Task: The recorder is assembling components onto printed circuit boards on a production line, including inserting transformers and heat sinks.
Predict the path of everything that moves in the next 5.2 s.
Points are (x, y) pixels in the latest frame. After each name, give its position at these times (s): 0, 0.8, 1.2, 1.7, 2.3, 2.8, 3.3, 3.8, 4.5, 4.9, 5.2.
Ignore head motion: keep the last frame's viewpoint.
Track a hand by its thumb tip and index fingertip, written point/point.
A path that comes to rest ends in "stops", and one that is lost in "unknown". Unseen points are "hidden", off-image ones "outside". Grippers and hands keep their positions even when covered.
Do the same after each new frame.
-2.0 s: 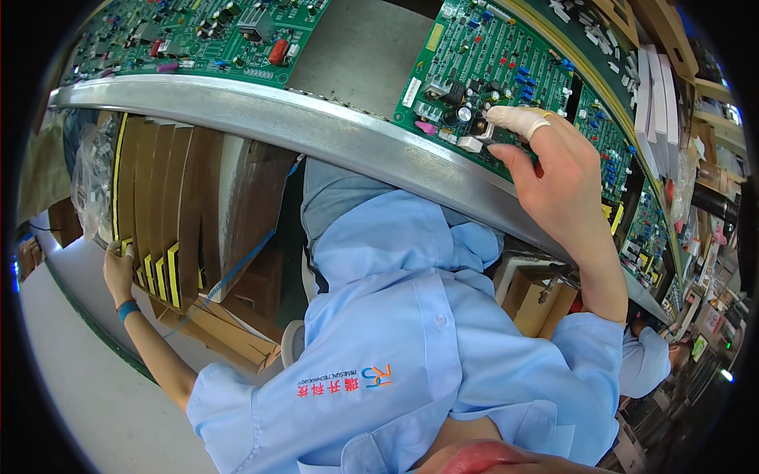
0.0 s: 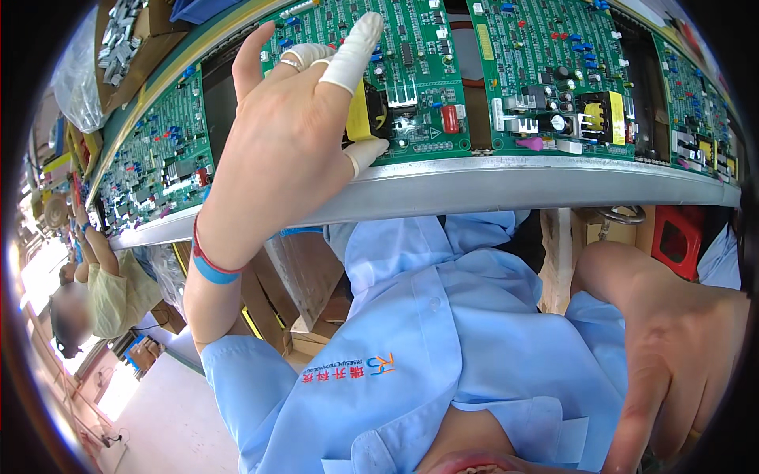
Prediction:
green circuit board: (379, 83) (379, 83) (379, 83) (379, 69) (471, 55) (523, 57) (599, 72) (652, 88) (673, 67) stops
green circuit board: (551, 77) (551, 77) (551, 77) (551, 77) (653, 93) (678, 102) (704, 122) (709, 123) (718, 117) stops
green circuit board: (691, 107) (691, 107) (691, 107) (691, 107) (691, 107) (719, 132) hidden hidden hidden hidden hidden
green circuit board: hidden hidden hidden hidden hidden hidden hidden (120, 197) (120, 197) (135, 190) (137, 179)
yellow transformer: (362, 113) (391, 126) (699, 143) stops
left hand: (359, 139)/(391, 23) (361, 137)/(383, 40) (249, 99)/(200, 72) (273, 107)/(255, 81) (341, 94)/(315, 47) (396, 94)/(362, 38) (508, 85)/(452, 21) (644, 101)/(602, 49) (593, 97)/(573, 38) (129, 161)/(121, 151) (147, 151)/(136, 138)
right hand: (697, 394)/(683, 398) (722, 327)/(700, 339) (728, 282)/(639, 313) (650, 396)/(573, 312) outside outside outside/(635, 461) (715, 333)/(666, 298) (587, 104)/(585, 124) (519, 125)/(508, 36) (402, 110)/(362, 10)

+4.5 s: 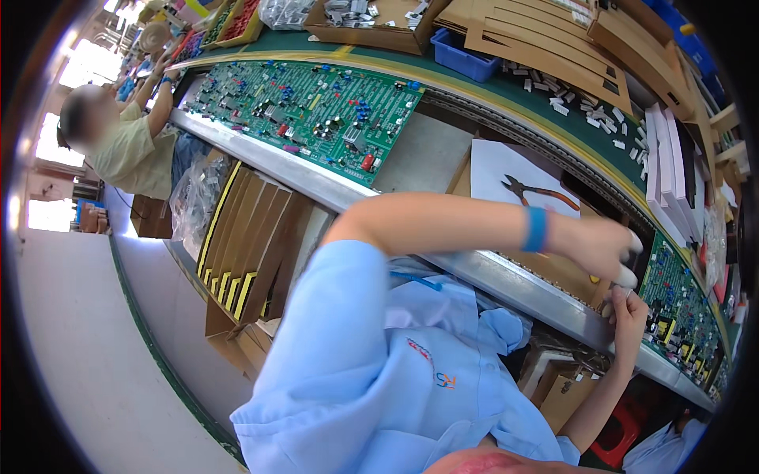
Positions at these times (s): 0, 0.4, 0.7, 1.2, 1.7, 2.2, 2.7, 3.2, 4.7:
green circuit board: (353, 121) (353, 121) (374, 117) (379, 123) (364, 126) (487, 181) (523, 199) stops
green circuit board: (259, 101) (280, 102) (290, 97) (302, 99) (285, 98) (387, 127) stops
white plastic connector: hidden hidden hidden hidden hidden hidden (615, 137) (613, 145) (501, 119)
left hand: (625, 282)/(631, 246) (305, 78)/(304, 63) (321, 89)/(322, 70) (303, 75)/(304, 57) (317, 86)/(314, 72) (430, 126)/(429, 91) (488, 102)/(500, 85) (559, 114)/(565, 115) (422, 175)/(413, 176)
right hand: (615, 288)/(606, 301) (599, 276)/(618, 238) (579, 243)/(596, 199) (606, 282)/(621, 244) (597, 133)/(603, 122) (612, 143)/(617, 141) (618, 144)/(622, 141) (618, 150)/(619, 144) (506, 120)/(514, 120)

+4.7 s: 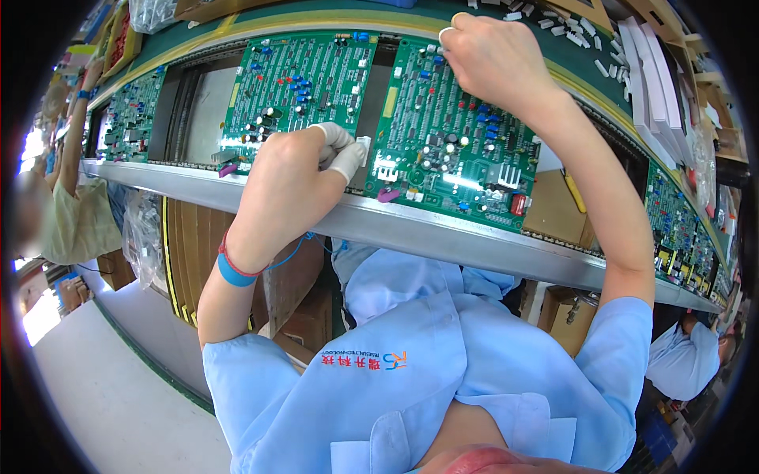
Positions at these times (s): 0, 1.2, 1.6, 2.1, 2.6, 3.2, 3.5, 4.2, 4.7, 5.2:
green circuit board: (454, 136) (454, 136) (454, 136) (454, 136) (454, 136) (454, 136) (454, 136) (524, 163) (529, 161) (547, 156)
green circuit board: (296, 101) (296, 101) (296, 101) (296, 101) (296, 101) (296, 101) (305, 109) (373, 118) (370, 112) (417, 111)
white plastic connector: (363, 149) (473, 189) stops
white plastic connector: (442, 50) (541, 81) stops
white plastic connector: hidden hidden hidden (193, 124) (216, 157) (222, 144) (233, 141) (291, 154) (296, 155) (308, 151)
white plastic connector: hidden hidden hidden hidden hidden hidden (566, 32) (367, 35) (356, 40) (379, 37)
left hand: (357, 149)/(346, 154) (501, 22)/(498, 15) (511, 19)/(498, 18) (199, 125)/(200, 110) (223, 138)/(217, 139) (219, 130)/(207, 141) (229, 118)/(220, 149) (300, 140)/(286, 154) (290, 145)/(286, 150) (239, 134)/(253, 126)
right hand: (449, 49)/(459, 48) (591, 52)/(598, 52) (580, 43)/(583, 38) (584, 39)/(590, 33) (596, 40)/(598, 34) (595, 44)/(599, 38) (577, 39)/(582, 36) (385, 32)/(390, 30) (382, 39)/(383, 37) (593, 23)/(592, 6)

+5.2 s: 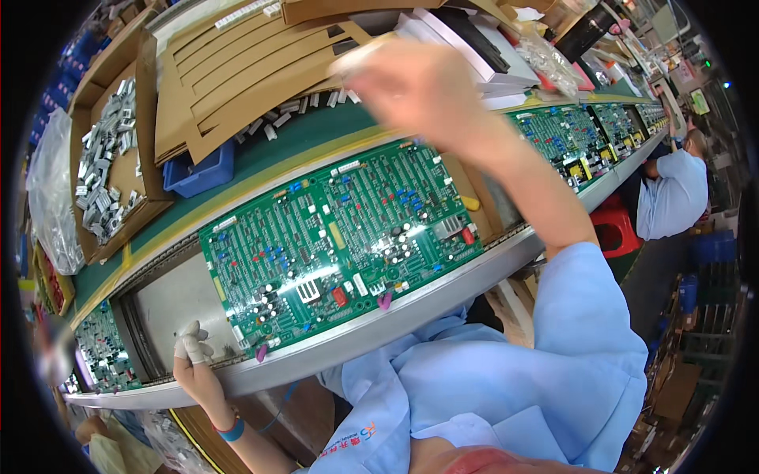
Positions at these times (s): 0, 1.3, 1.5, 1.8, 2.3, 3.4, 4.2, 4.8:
small black component: hidden (525, 61) (526, 63) (503, 83) (386, 256) stops
small black component: hidden hidden hidden hidden hidden (408, 205) (414, 195) (425, 178)
small silver heat sink: hidden hidden hidden hidden hidden (364, 261) (376, 271) (382, 265)
left hand: (189, 335)/(196, 322) (106, 210)/(104, 203) (127, 177)/(126, 164) (128, 173)/(129, 158) (121, 161)/(118, 151) (352, 276)/(354, 257) (363, 282)/(367, 264) (298, 217)/(297, 193)
right hand: (348, 86)/(340, 70) (524, 68)/(513, 50) (522, 68)/(514, 52) (506, 93)/(499, 69) (405, 262)/(386, 246) (410, 219)/(390, 194) (416, 212)/(407, 185) (432, 189)/(410, 167)

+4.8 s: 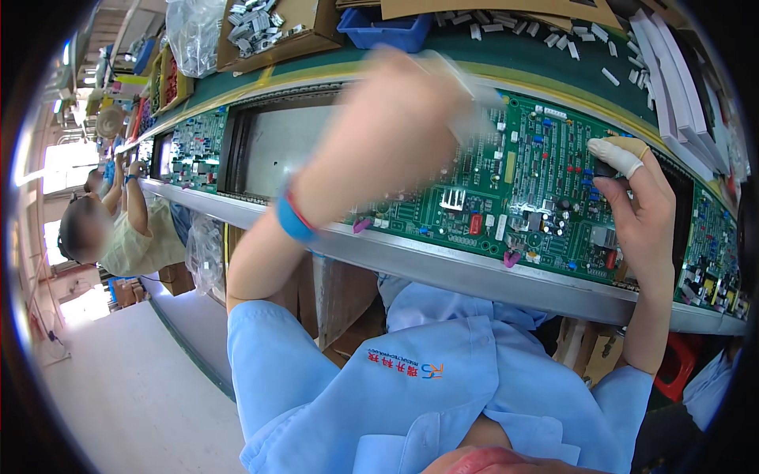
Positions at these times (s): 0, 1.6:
small black component: (604, 168) (380, 187)
left hand: (466, 125)/(476, 101) (261, 74)/(259, 56)
right hand: (603, 183)/(597, 148) (392, 192)/(371, 177)

